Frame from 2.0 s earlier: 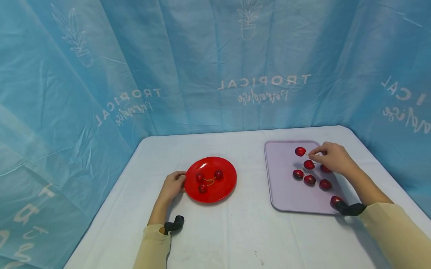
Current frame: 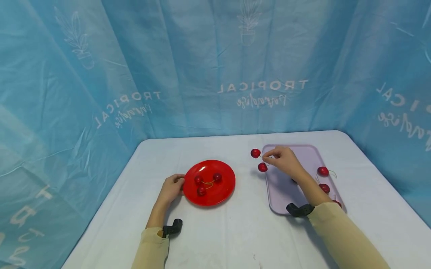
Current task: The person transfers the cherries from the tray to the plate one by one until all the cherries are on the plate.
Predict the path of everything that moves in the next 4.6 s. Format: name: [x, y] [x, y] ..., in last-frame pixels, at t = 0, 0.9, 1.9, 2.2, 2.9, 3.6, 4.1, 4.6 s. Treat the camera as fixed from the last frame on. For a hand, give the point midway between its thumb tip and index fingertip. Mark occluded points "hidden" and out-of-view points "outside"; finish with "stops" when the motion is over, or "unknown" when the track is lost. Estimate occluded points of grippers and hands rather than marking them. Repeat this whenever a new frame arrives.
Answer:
pair of red cherries: [259, 160] [246, 163] [236, 165] [230, 167] [218, 178] [214, 185] stops
right hand: [264, 159] [251, 161] [240, 163] [235, 165] [222, 177] [219, 179] [222, 178] [228, 178]

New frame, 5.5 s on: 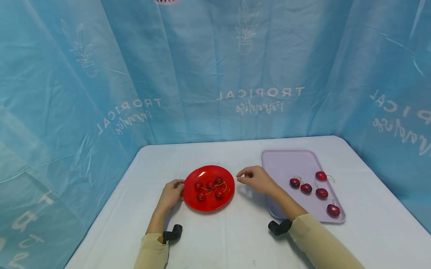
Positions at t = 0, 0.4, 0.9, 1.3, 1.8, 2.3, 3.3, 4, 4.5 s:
right hand: [239, 179] [246, 177] [253, 177] [258, 176] [263, 175] [270, 174] [287, 173] [296, 175] [297, 178]

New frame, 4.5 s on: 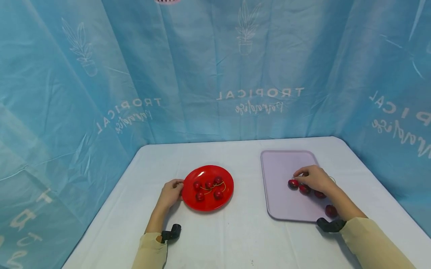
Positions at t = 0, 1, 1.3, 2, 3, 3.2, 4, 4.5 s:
pair of red cherries: [299, 187] [293, 190] [292, 190] [284, 185] [277, 185] [276, 184] [267, 181] [262, 181]
right hand: [297, 179] [295, 180] [295, 179] [293, 176] [286, 176] [284, 175] [277, 173] [271, 173]

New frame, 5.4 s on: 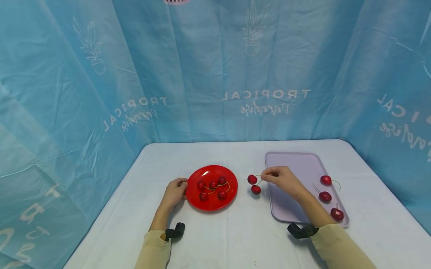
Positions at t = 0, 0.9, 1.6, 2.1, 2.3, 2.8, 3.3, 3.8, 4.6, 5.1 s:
pair of red cherries: [254, 185] [245, 186] [231, 189] [224, 192] [220, 194] [215, 195] stops
right hand: [262, 177] [252, 177] [238, 179] [229, 182] [226, 184] [224, 186] [224, 186] [224, 186] [228, 183] [232, 181]

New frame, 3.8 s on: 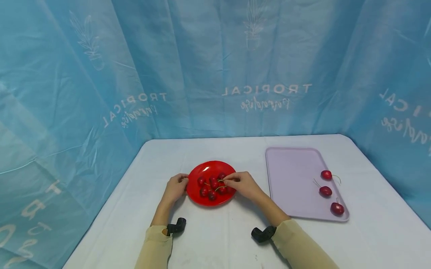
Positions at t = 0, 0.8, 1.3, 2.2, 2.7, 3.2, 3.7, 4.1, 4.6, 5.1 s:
right hand: [225, 182] [228, 179] [233, 177] [246, 175] [253, 172] [261, 172] [268, 172] [272, 171] [279, 171] [289, 169]

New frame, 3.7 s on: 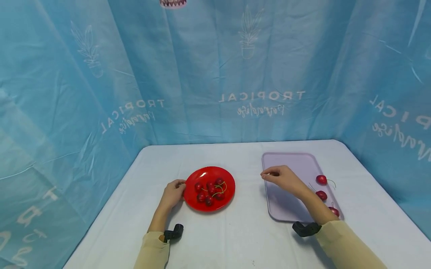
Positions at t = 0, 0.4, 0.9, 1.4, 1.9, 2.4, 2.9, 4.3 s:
right hand: [263, 176] [267, 175] [274, 175] [284, 173] [294, 172] [307, 172] [317, 172] [335, 183]

